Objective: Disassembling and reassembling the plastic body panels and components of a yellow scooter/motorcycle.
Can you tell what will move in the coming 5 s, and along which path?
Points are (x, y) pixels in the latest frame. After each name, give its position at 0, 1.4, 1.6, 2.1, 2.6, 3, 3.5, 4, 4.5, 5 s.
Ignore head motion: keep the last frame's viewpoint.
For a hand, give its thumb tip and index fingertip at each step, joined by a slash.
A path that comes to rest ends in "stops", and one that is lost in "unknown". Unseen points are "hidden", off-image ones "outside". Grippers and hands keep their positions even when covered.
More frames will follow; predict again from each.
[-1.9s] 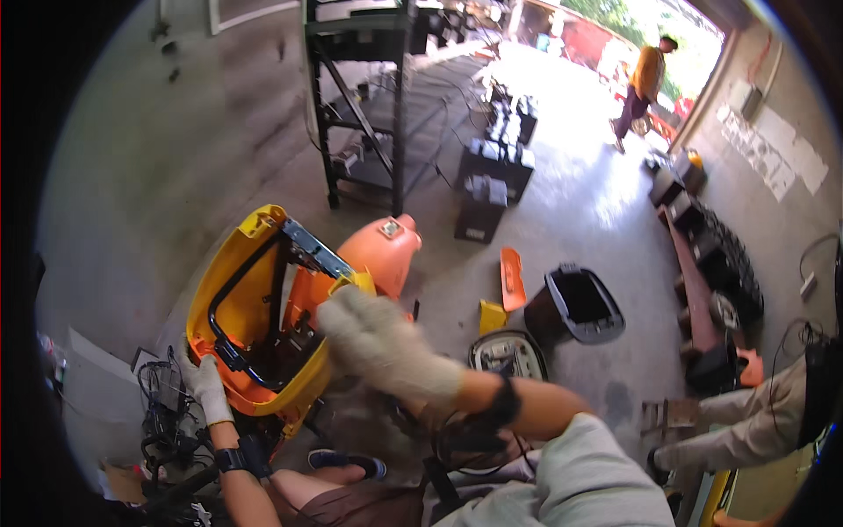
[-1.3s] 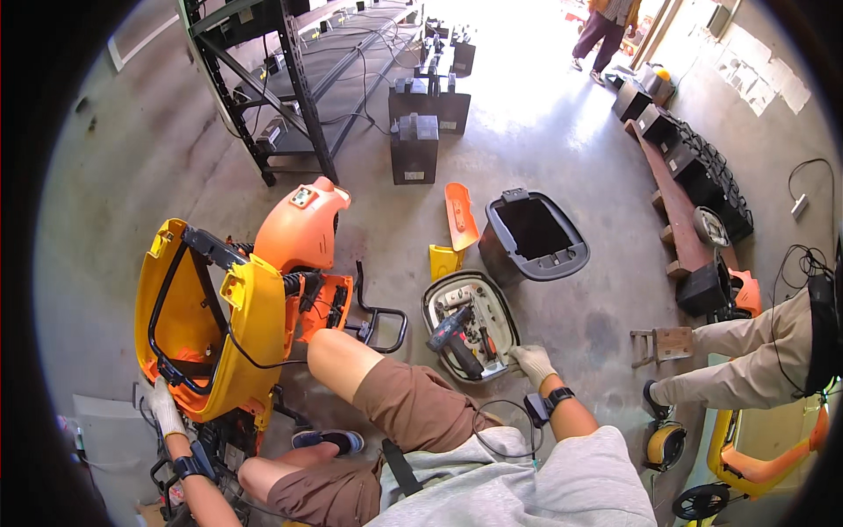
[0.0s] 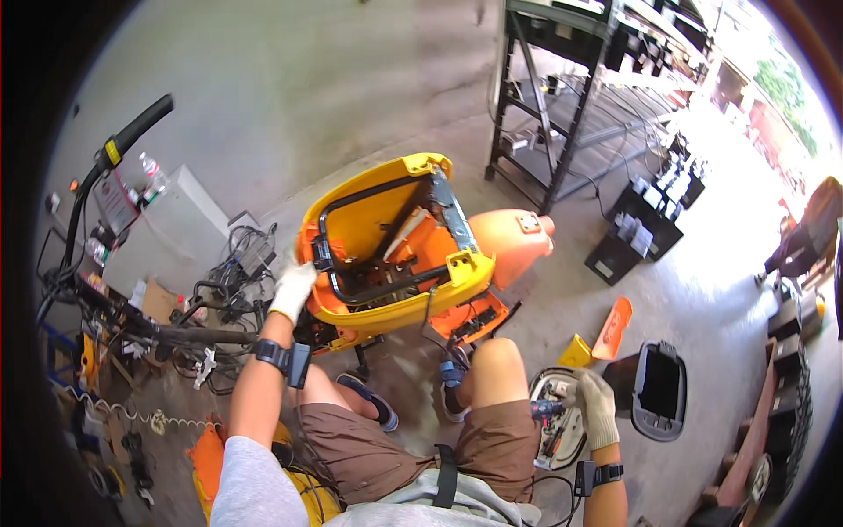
yellow side panel with attached orange cover: (369, 314) (362, 317) (358, 318) (406, 292) (452, 282) (448, 286) (367, 316) (355, 317) (364, 318) (364, 318)
left hand: (314, 260)/(298, 235) (332, 273)/(313, 269) (332, 283)/(327, 276) (306, 269)/(317, 260) (388, 253)/(392, 244) (395, 257)/(400, 251) (331, 279)/(339, 273) (322, 278)/(325, 258) (323, 292)/(312, 269) (313, 279)/(309, 261)
right hand: (586, 377)/(577, 373) (365, 325)/(380, 320) (369, 331)/(379, 327) (353, 320)/(364, 316) (357, 308)/(370, 311) (351, 312)/(368, 312) (362, 327)/(383, 325) (367, 327)/(367, 324) (456, 285)/(480, 260) (477, 256)/(500, 249)

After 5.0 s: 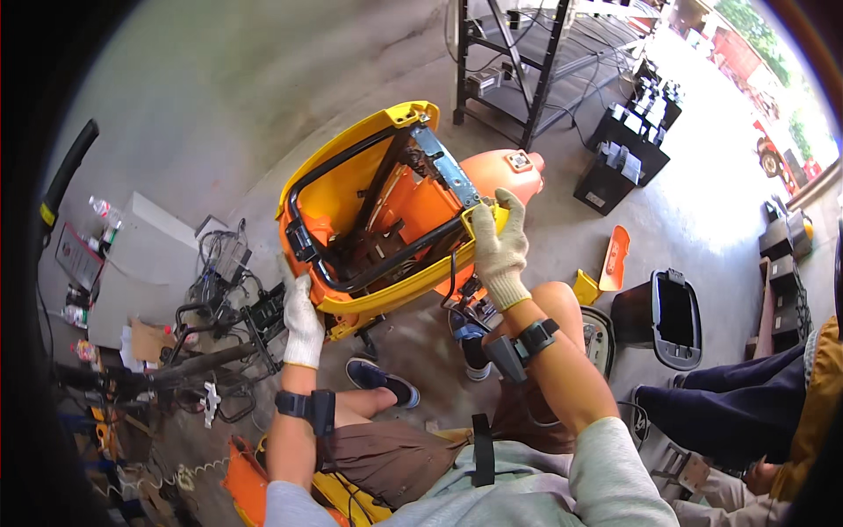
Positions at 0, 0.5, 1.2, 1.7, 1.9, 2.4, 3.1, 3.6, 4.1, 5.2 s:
yellow side panel with attached orange cover: (366, 303) (373, 300) (385, 324) (388, 313) (391, 320) (414, 348) (416, 360) (395, 348) (388, 345) (356, 304)
left hand: (297, 273)/(288, 253) (340, 325)/(341, 328) (377, 333)/(366, 332) (376, 344)/(358, 336) (380, 342)/(359, 332) unknown
right hand: (481, 209)/(503, 196) (488, 296)/(491, 281) (391, 484)/(359, 354) (407, 461)/(391, 410) (392, 353)/(388, 357) (462, 328)/(449, 325) (454, 292)/(442, 291) (454, 296)/(440, 295) (452, 309)/(436, 311) (429, 301)/(420, 299)

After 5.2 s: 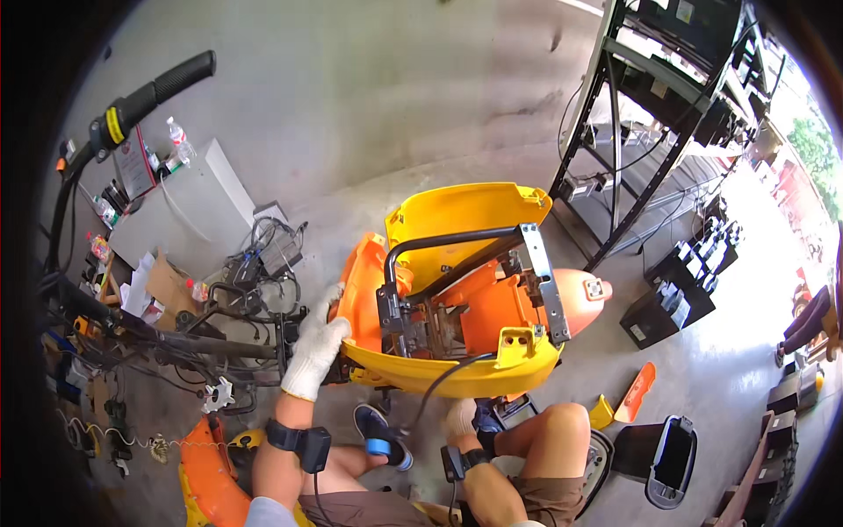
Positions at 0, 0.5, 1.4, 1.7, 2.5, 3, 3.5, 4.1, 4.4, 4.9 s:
yellow side panel with attached orange cover: (402, 369) (403, 386) (413, 399) (413, 380) (376, 344) (326, 331) (325, 329) (331, 348) (327, 347) (330, 378)
left hand: (345, 328)/(344, 290) (332, 335)/(342, 286) (345, 342)/(343, 309) (353, 372)/(353, 364) (386, 384)/(384, 377) (384, 395)/(380, 380) (340, 366)/(339, 351) (257, 309)/(255, 285) (254, 322)/(268, 311) (265, 373)/(264, 354)
right hand: (464, 385)/(456, 379) (550, 369)/(526, 361) (553, 395)/(539, 379) (513, 398)/(505, 385) (446, 389)/(438, 385) (432, 387)/(403, 400) (419, 386)/(402, 401) (423, 390)/(401, 402) (412, 394)/(415, 398) (424, 403)/(409, 396)

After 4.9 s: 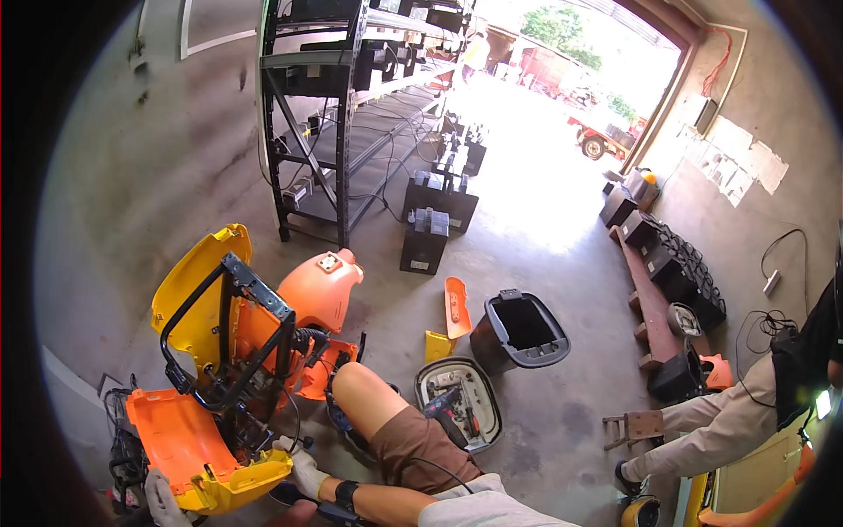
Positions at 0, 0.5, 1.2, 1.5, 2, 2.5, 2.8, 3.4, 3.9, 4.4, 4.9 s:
yellow side panel with attached orange cover: (204, 468) (210, 473) (209, 469) (203, 468) (214, 473) (208, 473) (205, 470) (209, 470) (209, 466) (212, 478) (227, 512)
left hand: (162, 488)/(154, 477) (154, 480)/(135, 456) (155, 468)/(145, 462) (146, 471)/(141, 462) (147, 471)/(141, 462) (144, 467)/(137, 459) (144, 470)/(137, 466) (151, 475)/(148, 472) (149, 473)/(146, 468) (189, 517)/(188, 509) outside
right hand: (283, 441)/(273, 446) (279, 442)/(273, 446) (292, 439)/(280, 444) (313, 436)/(302, 438) (332, 436)/(324, 434) (298, 442)/(292, 449) (287, 439)/(279, 451) (283, 447)/(272, 455) (284, 445)/(272, 452) (280, 449)/(267, 450) (289, 476)/(271, 460)

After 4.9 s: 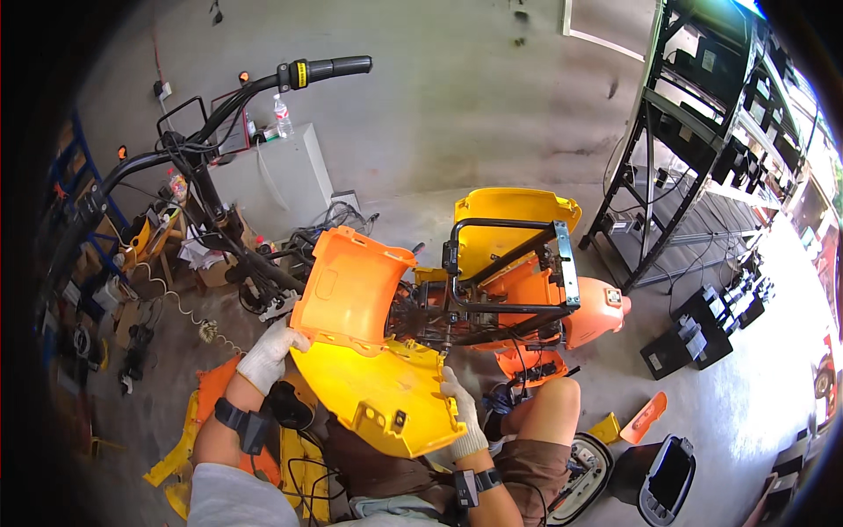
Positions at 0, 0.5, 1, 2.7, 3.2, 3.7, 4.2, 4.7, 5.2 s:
yellow side panel with attached orange cover: (366, 353) (326, 359) (296, 351) (330, 313) (337, 317) (327, 314) stops
left hand: (301, 346)/(315, 326) (256, 331)/(263, 295) (227, 332)/(223, 292) (197, 323)/(204, 300) (216, 338)/(209, 308) (228, 342)/(214, 317) (218, 344)/(208, 323) (183, 353)/(193, 333) (201, 348)/(198, 344)
right hand: (443, 389)/(440, 367) (403, 392)/(401, 375) (434, 368)/(434, 350) (351, 260)/(345, 274) (353, 264)/(351, 273) (353, 263)/(355, 267) (338, 269)/(345, 269) (342, 262)/(346, 270) (346, 261)/(346, 266)

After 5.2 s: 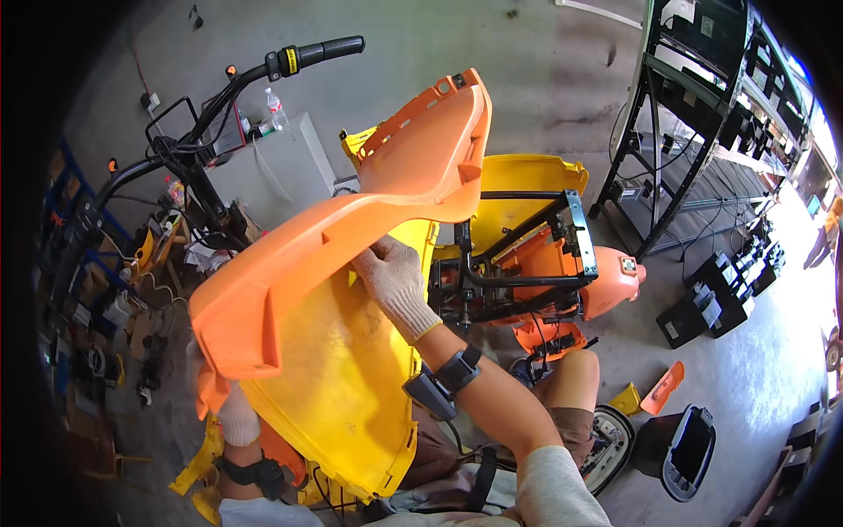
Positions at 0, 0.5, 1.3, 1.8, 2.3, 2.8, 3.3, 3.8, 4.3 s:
yellow side panel with attached orange cover: (336, 303) (338, 302) (344, 304) (359, 297) (336, 298) (333, 292) (357, 297) (355, 298) (346, 293)
left hand: (214, 350)/(210, 346) (199, 350)/(206, 323) (198, 366)/(203, 342) (209, 353)/(214, 324) (214, 357)/(208, 334) (220, 356)/(203, 335) (220, 362)/(211, 336) (196, 360)/(204, 334) (229, 342)/(218, 329)
right hand: (354, 245)/(355, 250) (356, 244)/(353, 262) (373, 236)/(361, 255) (376, 242)/(361, 258) (360, 248)/(356, 260) (356, 245)/(357, 247) (371, 243)/(366, 251) (366, 243)/(366, 251) (364, 244)/(363, 247)

